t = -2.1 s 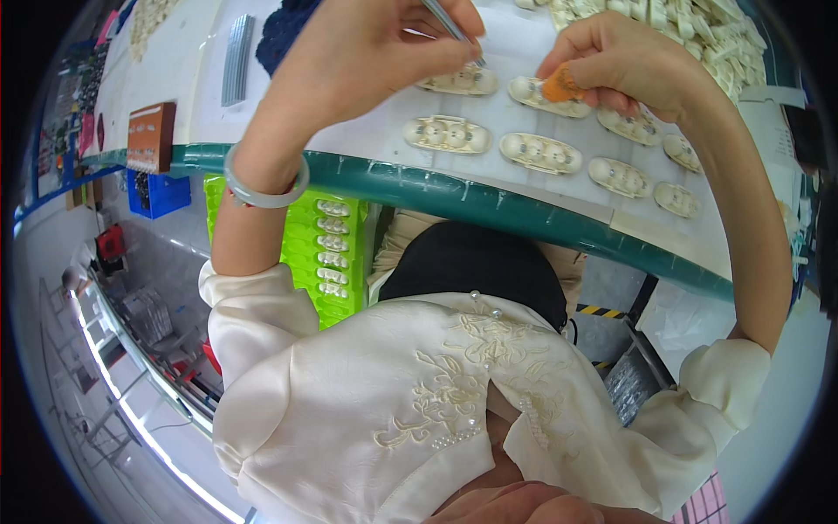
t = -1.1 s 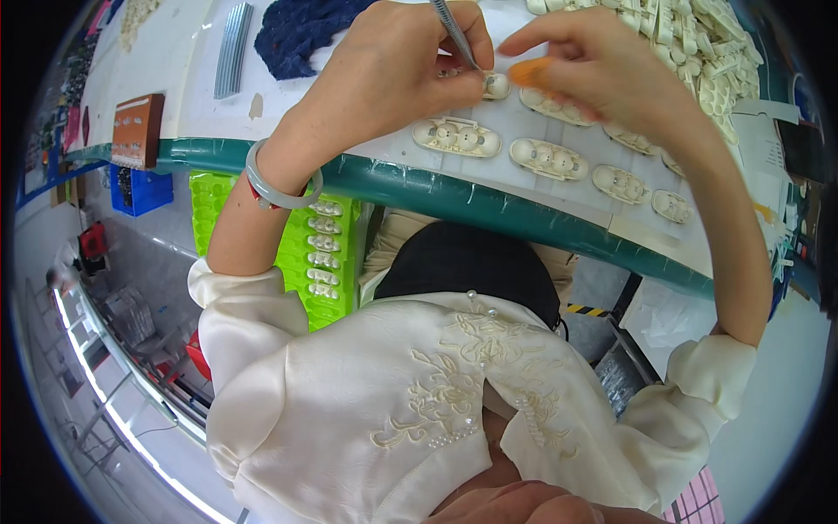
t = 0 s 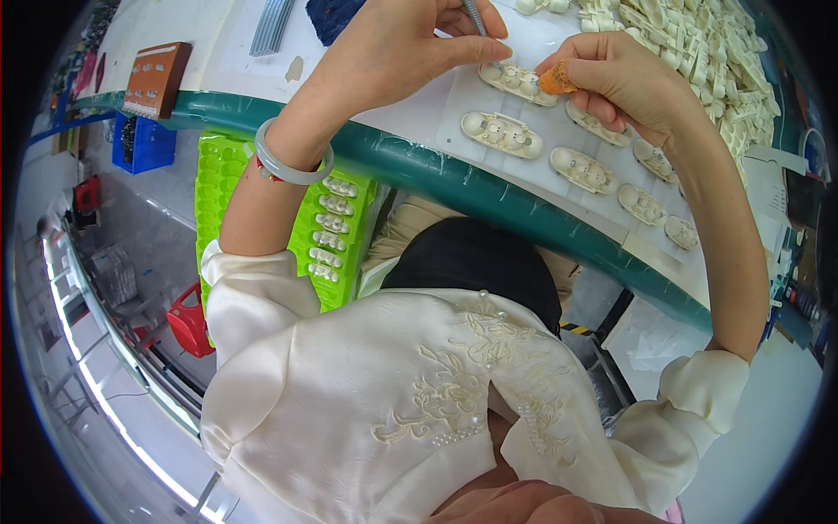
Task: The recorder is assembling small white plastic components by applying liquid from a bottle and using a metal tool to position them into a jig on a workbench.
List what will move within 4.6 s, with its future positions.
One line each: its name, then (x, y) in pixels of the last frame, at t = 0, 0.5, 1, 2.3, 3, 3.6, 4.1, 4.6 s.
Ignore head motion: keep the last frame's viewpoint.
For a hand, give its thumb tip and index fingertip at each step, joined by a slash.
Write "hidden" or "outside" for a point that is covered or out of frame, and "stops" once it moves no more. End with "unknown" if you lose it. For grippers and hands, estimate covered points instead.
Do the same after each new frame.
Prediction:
long silver rod of stacked magnets: (471, 9) (489, 11) (477, 13) (704, 141) (703, 157) (685, 138) (692, 145) (670, 117)
left hand: (505, 43)/(492, 35) (513, 58)/(507, 49) (494, 71)/(501, 63) (694, 230)/(693, 217) (680, 228)/(686, 224) (672, 222)/(678, 207) (672, 222)/(680, 214) (666, 206)/(671, 188)
right hand: (551, 76)/(554, 91) (549, 79)/(557, 92) (527, 66)/(527, 79) (684, 255)/(687, 230) (689, 243)/(679, 229) (692, 234)/(682, 227) (685, 234)/(672, 222) (686, 229)/(672, 217)

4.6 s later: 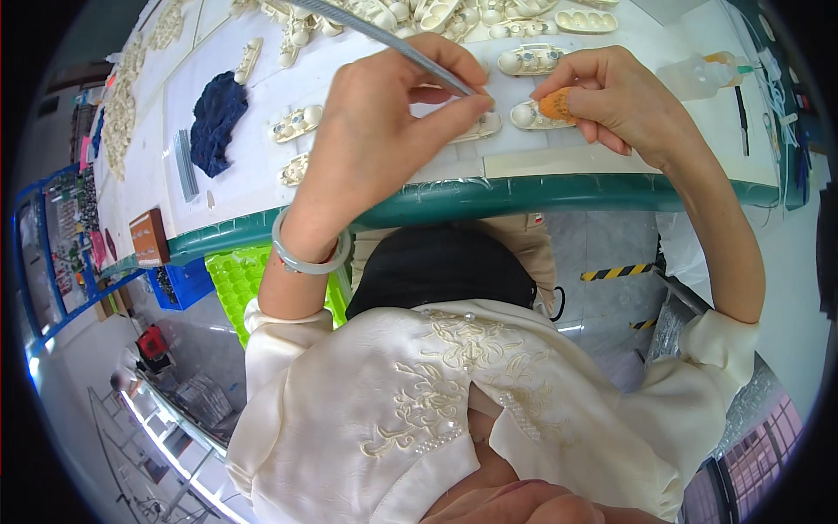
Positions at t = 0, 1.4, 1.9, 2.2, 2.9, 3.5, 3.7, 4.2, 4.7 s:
long silver rod of stacked magnets: (386, 38) (409, 46) (381, 61) (413, 48) (351, 60) (393, 63) (364, 66) (247, 104) (315, 84)
left hand: (477, 106)/(470, 86) (465, 117)/(461, 104) (444, 119)/(435, 104) (468, 113)/(456, 98) (418, 101)/(411, 83) (440, 122)/(436, 110) (444, 124)/(433, 115) (348, 120)/(338, 112) (380, 138)/(371, 131)
right hand: (559, 105)/(542, 105) (501, 115)/(491, 117) (502, 114)/(494, 112) (509, 119)/(498, 116) (493, 110)/(493, 119) (492, 98)/(486, 105) (473, 113)/(469, 120) (465, 114)/(469, 122) (482, 110)/(477, 111)

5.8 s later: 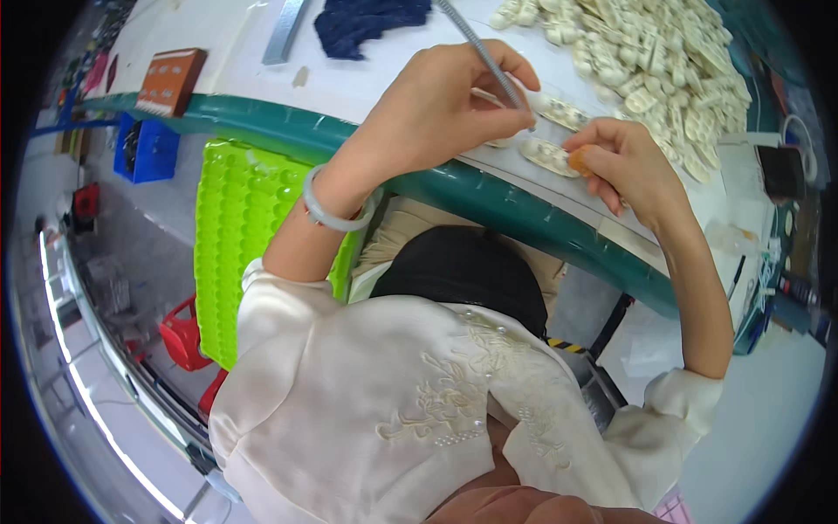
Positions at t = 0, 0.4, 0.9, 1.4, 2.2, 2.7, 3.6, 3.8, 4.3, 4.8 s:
long silver rod of stacked magnets: (474, 42) (538, 57) (535, 85) (550, 84) (438, 54) (459, 59) (459, 64) (468, 67) (471, 71) (475, 69)
left hand: (521, 119)/(524, 95) (544, 143)/(552, 124) (530, 149)/(544, 133) (537, 145)/(548, 129) (486, 121)/(483, 106) (481, 126)/(479, 116) (477, 126)/(476, 116) (477, 128)/(478, 117) (488, 131)/(488, 117) (481, 128)/(481, 115)
right hand: (582, 157)/(576, 157) (584, 158)/(572, 156) (571, 155)/(555, 151) (571, 152)/(562, 156) (572, 151)/(562, 150) (561, 150)/(555, 144) (568, 148)/(554, 144) (572, 151)/(553, 145) (570, 150)/(560, 148) (570, 148)/(560, 148)

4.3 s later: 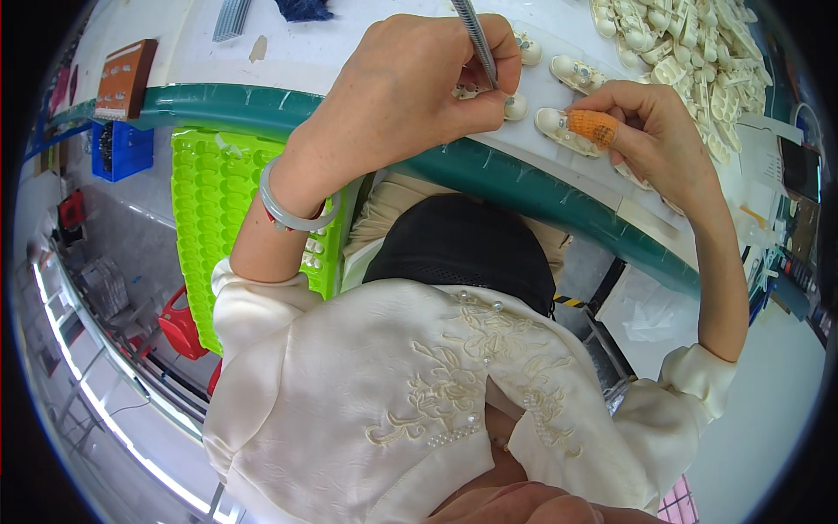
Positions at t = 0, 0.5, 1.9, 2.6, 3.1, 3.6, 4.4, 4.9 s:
long silver rod of stacked magnets: (473, 26) (477, 23) (429, 21) (438, 24) (410, 17) (379, 12) (383, 8) (396, 11)
left hand: (495, 100)/(495, 84) (486, 96)/(486, 80) (475, 101)/(485, 90) (476, 104)/(484, 91) (471, 101)/(479, 89) (481, 99)/(486, 84) (483, 99)/(488, 84) (474, 99)/(482, 87)
right hand: (589, 122)/(577, 118) (590, 120)/(577, 118) (592, 132)/(583, 131) (600, 128)/(583, 126) (586, 118)/(577, 119) (585, 118)/(578, 115) (585, 119)/(574, 114) (529, 83)/(523, 82)

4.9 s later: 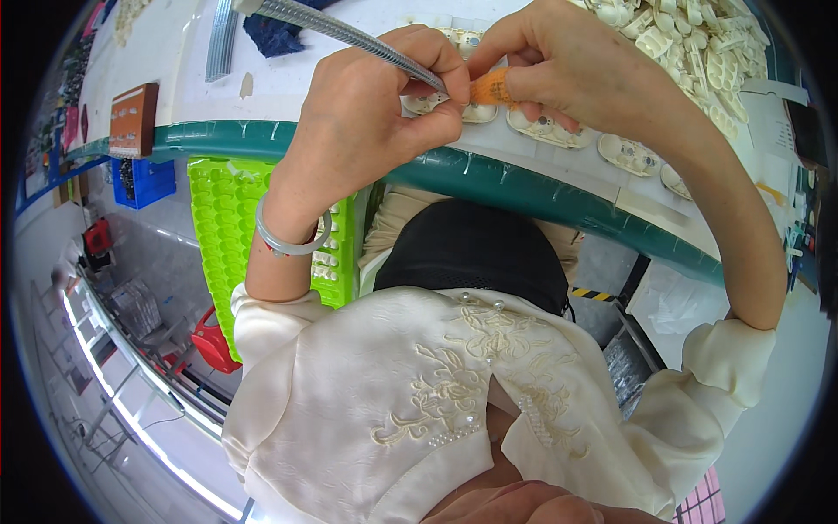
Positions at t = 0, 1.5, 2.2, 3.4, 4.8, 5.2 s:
long silver rod of stacked magnets: (351, 37) (361, 54) (360, 55) (317, 14) stops
squeeze bottle of amber liquid: (769, 188) (769, 188) (769, 188) (769, 188) (791, 279) (774, 284)
left hand: (442, 108)/(444, 95) (430, 97)/(420, 82) (426, 104)/(417, 89) (406, 113)/(420, 91) (407, 144)/(403, 107) (416, 143)/(408, 106)
right hand: (489, 83)/(489, 82) (505, 63)/(488, 63) (477, 81)/(457, 82) (457, 87)/(455, 87) (785, 283)/(794, 262) (783, 318)/(779, 245)

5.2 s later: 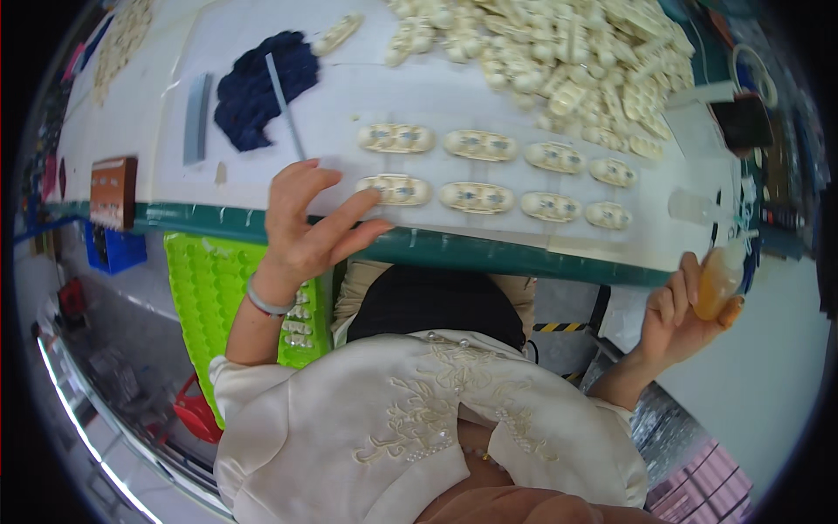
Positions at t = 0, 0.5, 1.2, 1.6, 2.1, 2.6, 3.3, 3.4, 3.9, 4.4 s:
squeeze bottle of amber liquid: (717, 283) (616, 170) (476, 190) (470, 186) (465, 185) (481, 191) (491, 216) (483, 211) (488, 212) (544, 232)
left hand: (377, 221)/(368, 192) (404, 230)/(392, 203) (416, 241)/(406, 215) (418, 241)/(407, 212) (417, 242)/(406, 213) (416, 241)/(404, 209) (412, 247)/(400, 213) (412, 247)/(400, 213) (408, 248)/(397, 213) (402, 249)/(391, 216)
right hand: (736, 308)/(718, 248) (601, 187)/(616, 128) (436, 221)/(507, 154) (435, 217)/(503, 152) (434, 211)/(498, 154) (447, 225)/(520, 165) (464, 260)/(531, 203) (460, 260)/(521, 203) (461, 262)/(521, 207) (501, 274)/(580, 230)

